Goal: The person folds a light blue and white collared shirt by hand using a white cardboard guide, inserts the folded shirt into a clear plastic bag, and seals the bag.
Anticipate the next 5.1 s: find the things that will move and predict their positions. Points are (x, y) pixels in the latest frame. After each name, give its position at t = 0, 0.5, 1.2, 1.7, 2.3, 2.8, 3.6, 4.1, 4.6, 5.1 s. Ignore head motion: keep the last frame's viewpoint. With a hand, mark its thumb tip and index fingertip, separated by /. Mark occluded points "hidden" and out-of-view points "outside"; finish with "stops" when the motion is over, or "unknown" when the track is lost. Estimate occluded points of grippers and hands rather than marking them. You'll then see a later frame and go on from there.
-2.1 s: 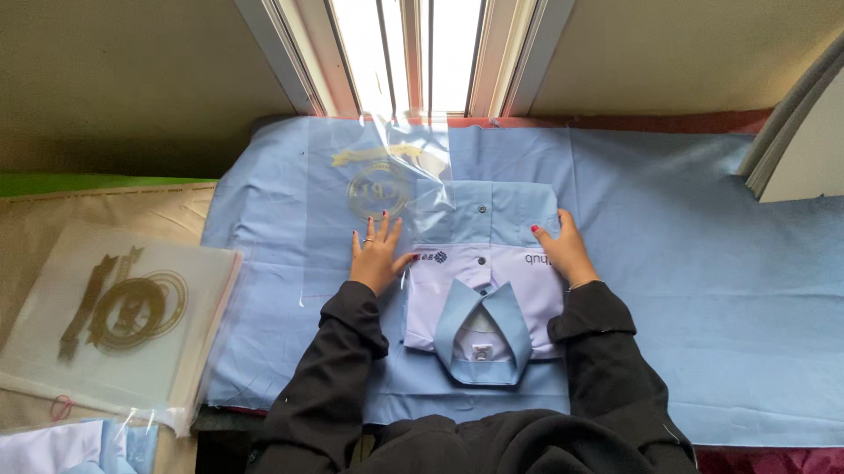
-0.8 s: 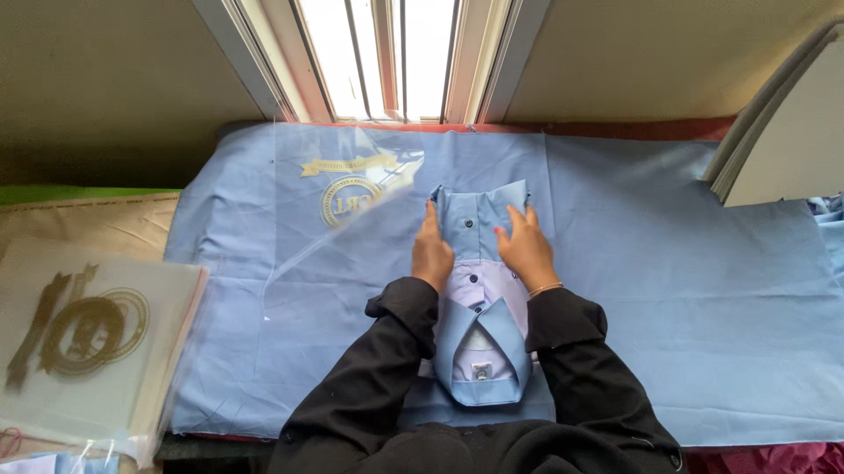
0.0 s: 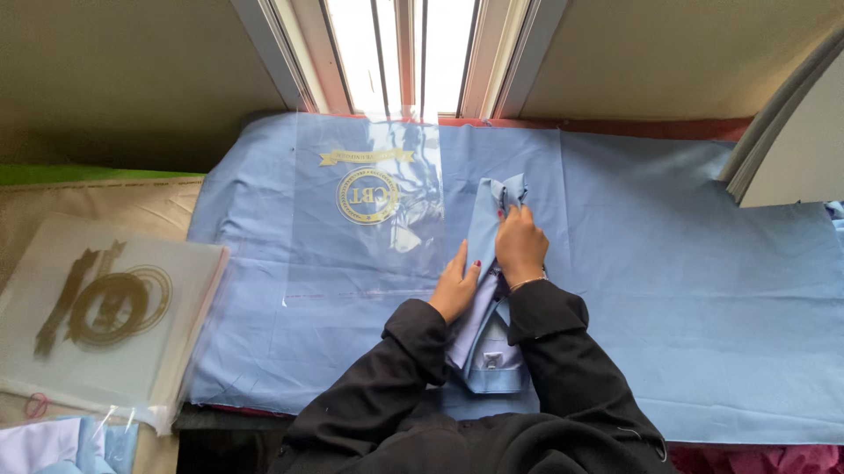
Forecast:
folded blue and white collared shirt: (491, 283) (524, 303) (526, 310) (520, 322) (514, 328) (531, 311) (498, 303) (496, 284) (480, 278) (500, 272)
clear plastic bag with gold logo: (365, 208) (370, 198) (384, 198) (402, 191) (418, 193) (437, 207) (473, 222) (463, 230) (468, 211) (466, 225)
left hand: (476, 264)/(461, 240) (449, 288)/(456, 277) (426, 265)/(452, 232) (428, 256)/(429, 245) (438, 271)/(451, 224) (525, 328)/(564, 306) (475, 265)/(433, 260) (542, 323)/(559, 282) (429, 255)/(403, 245) (419, 258)/(414, 246)
right hand: (502, 215)/(509, 210) (515, 242)/(517, 228) (523, 264)/(518, 243) (502, 275)/(492, 262) (477, 273)/(475, 265) (496, 250)/(504, 231) (493, 233)/(499, 232) (473, 225)/(482, 230) (499, 222)/(510, 197) (428, 250)/(427, 227)

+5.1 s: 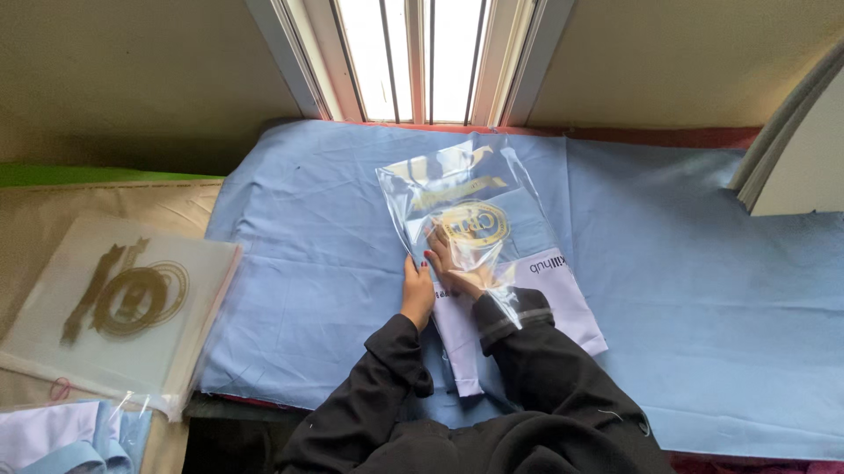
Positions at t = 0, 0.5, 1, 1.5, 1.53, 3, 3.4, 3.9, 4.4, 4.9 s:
folded blue and white collared shirt: (501, 276) (501, 285) (508, 282) (506, 275) (506, 275) (473, 207) (471, 214) (572, 169) (480, 249) (474, 231)
clear plastic bag with gold logo: (468, 230) (485, 247) (490, 242) (488, 238) (488, 238) (476, 218) (471, 213) (568, 166) (481, 256) (474, 239)
left hand: (421, 262)/(417, 250) (457, 335)/(443, 318) (454, 337)/(450, 320) (460, 358)/(451, 334) (461, 357)/(449, 333) (414, 295)/(414, 287) (455, 279)/(442, 251) (488, 181)/(497, 172) (416, 265)/(420, 261) (423, 294)/(408, 267)
right hand: (430, 254)/(429, 231) (485, 363)/(497, 325) (500, 371)/(484, 338) (507, 349)/(484, 324) (506, 350)/(484, 324) (540, 325)/(536, 327) (540, 240)/(545, 233) (594, 173)/(593, 140) (408, 321)/(416, 282) (525, 255)/(552, 243)

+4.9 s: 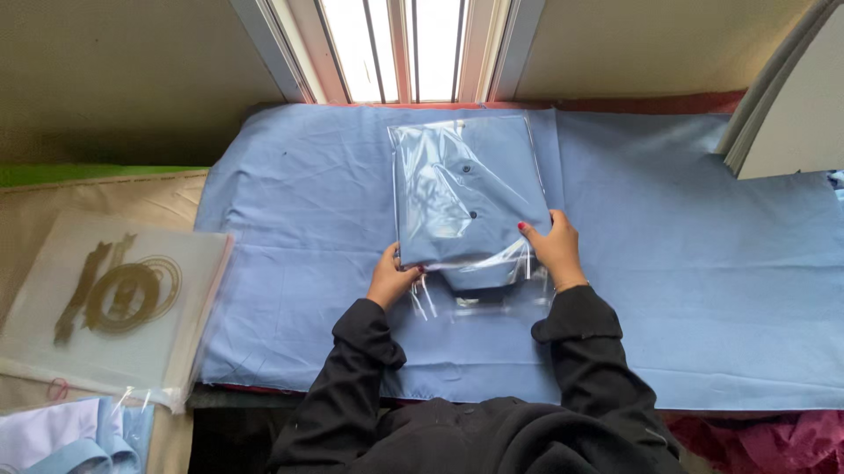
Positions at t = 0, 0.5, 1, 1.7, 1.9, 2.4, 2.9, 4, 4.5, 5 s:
folded blue and white collared shirt: (470, 200) (472, 190) (472, 190) (472, 190) (472, 190) (472, 190) (472, 190) (485, 212) (304, 255) outside
clear plastic bag with gold logo: (470, 211) (477, 201) (478, 207) (470, 199) (470, 200) (472, 203) (469, 197) (485, 215) (290, 259) outside
thin adhesive backing strip: hidden hidden hidden (672, 284) hidden hidden hidden hidden hidden outside
left hand: (421, 267)/(405, 242) (411, 293)/(411, 281) (410, 295)/(402, 278) (388, 298)/(400, 282) (390, 301)/(405, 281) (408, 309)/(408, 300) (408, 275)/(393, 281) (404, 239)/(417, 240) (146, 372)/(140, 366) outside
right hand: (521, 224)/(548, 212) (420, 305)/(418, 300) (420, 308)/(419, 302) (716, 268)/(723, 266) (570, 291)/(571, 273) (555, 289)/(553, 283) (538, 267)/(561, 278) (543, 278)/(587, 219) (412, 219)/(409, 206) outside

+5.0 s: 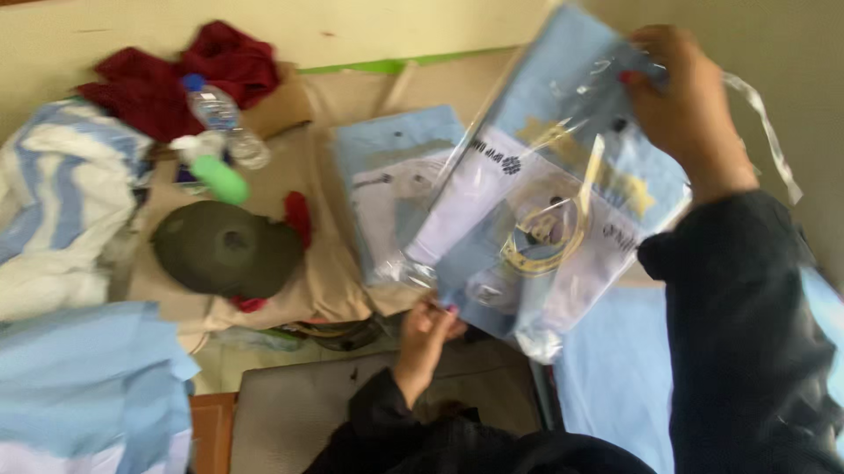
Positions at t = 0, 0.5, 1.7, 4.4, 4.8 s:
folded blue and white collared shirt: (547, 191) (454, 184) (437, 152) stops
clear plastic bag with gold logo: (547, 191) (457, 186) (437, 152) stops
blue and white shirt with green logo: (86, 392) (86, 392) outside outside outside
left hand: (452, 308)/(450, 299) (457, 261)/(463, 268) outside outside outside
right hand: (632, 79)/(636, 41) (415, 100)/(400, 95) (133, 459)/(90, 471) unknown

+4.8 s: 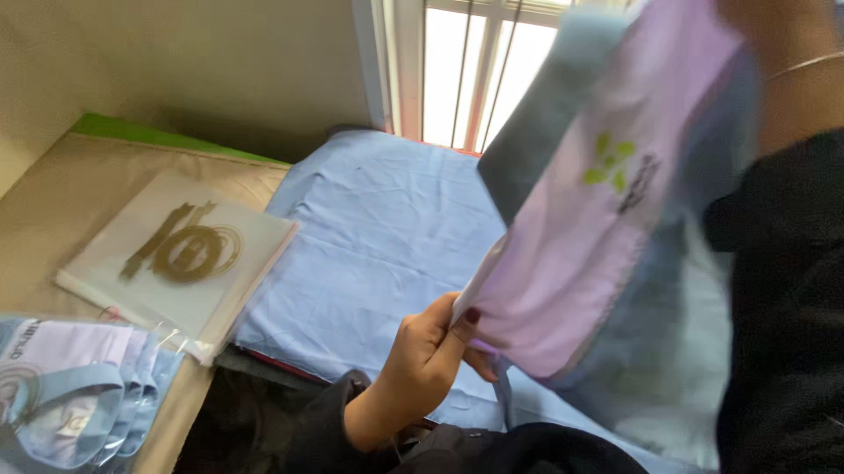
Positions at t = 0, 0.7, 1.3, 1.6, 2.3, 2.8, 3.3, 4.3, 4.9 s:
blue and white shirt with green logo: (633, 237) (506, 289) (506, 305) (520, 293) (526, 269) (520, 292) (523, 293) (511, 300) (511, 283)
left hand: (473, 315)/(492, 311) (334, 331)/(321, 329) (403, 171)/(403, 151) (417, 162)/(416, 144) (405, 159)/(388, 139) (344, 338)/(322, 337) (328, 338)/(334, 332) (312, 398)/(298, 391) (428, 273)/(407, 245)
right hand: (651, 2)/outside (412, 195)/(410, 171) (688, 239)/(713, 243) (676, 239)/(698, 238) (668, 227)/(694, 217) (669, 416)/(731, 445) (717, 442)/(754, 456) outside (622, 305)/(643, 286)

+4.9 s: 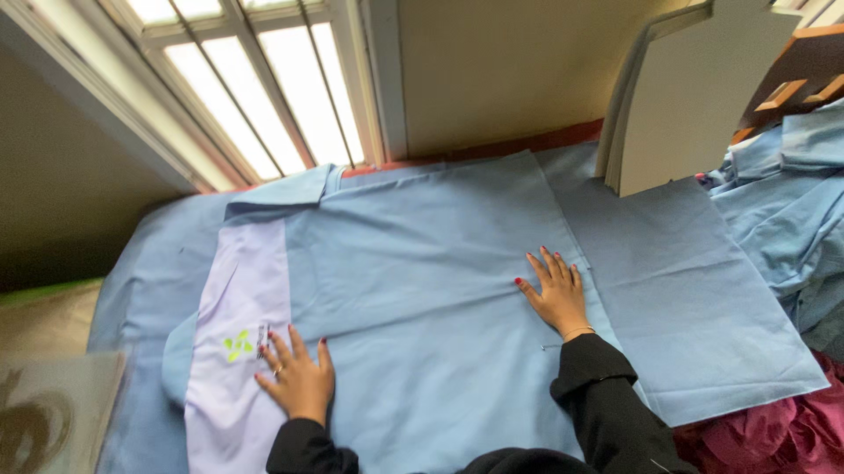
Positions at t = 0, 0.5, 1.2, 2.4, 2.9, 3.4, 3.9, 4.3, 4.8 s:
white cardboard guide: (692, 99) (705, 75) (682, 74) (396, 320) (339, 324) (306, 330) (288, 331) (288, 336) (288, 339)
left hand: (323, 343)/(287, 325) (326, 351)/(297, 331) (332, 348)/(300, 331) (307, 339)/(292, 309) (206, 359)/(171, 344) (198, 350)/(179, 339) (219, 348)/(172, 326) (220, 352)/(176, 329) (266, 362)/(241, 338)
right hand: (519, 281)/(530, 254) (639, 111)/(665, 104) (641, 106)/(643, 103) (477, 317)/(508, 280) (410, 329)/(412, 303) (378, 328)/(381, 304) (361, 334)/(385, 303) (378, 341)/(402, 318) (344, 350)/(345, 321)

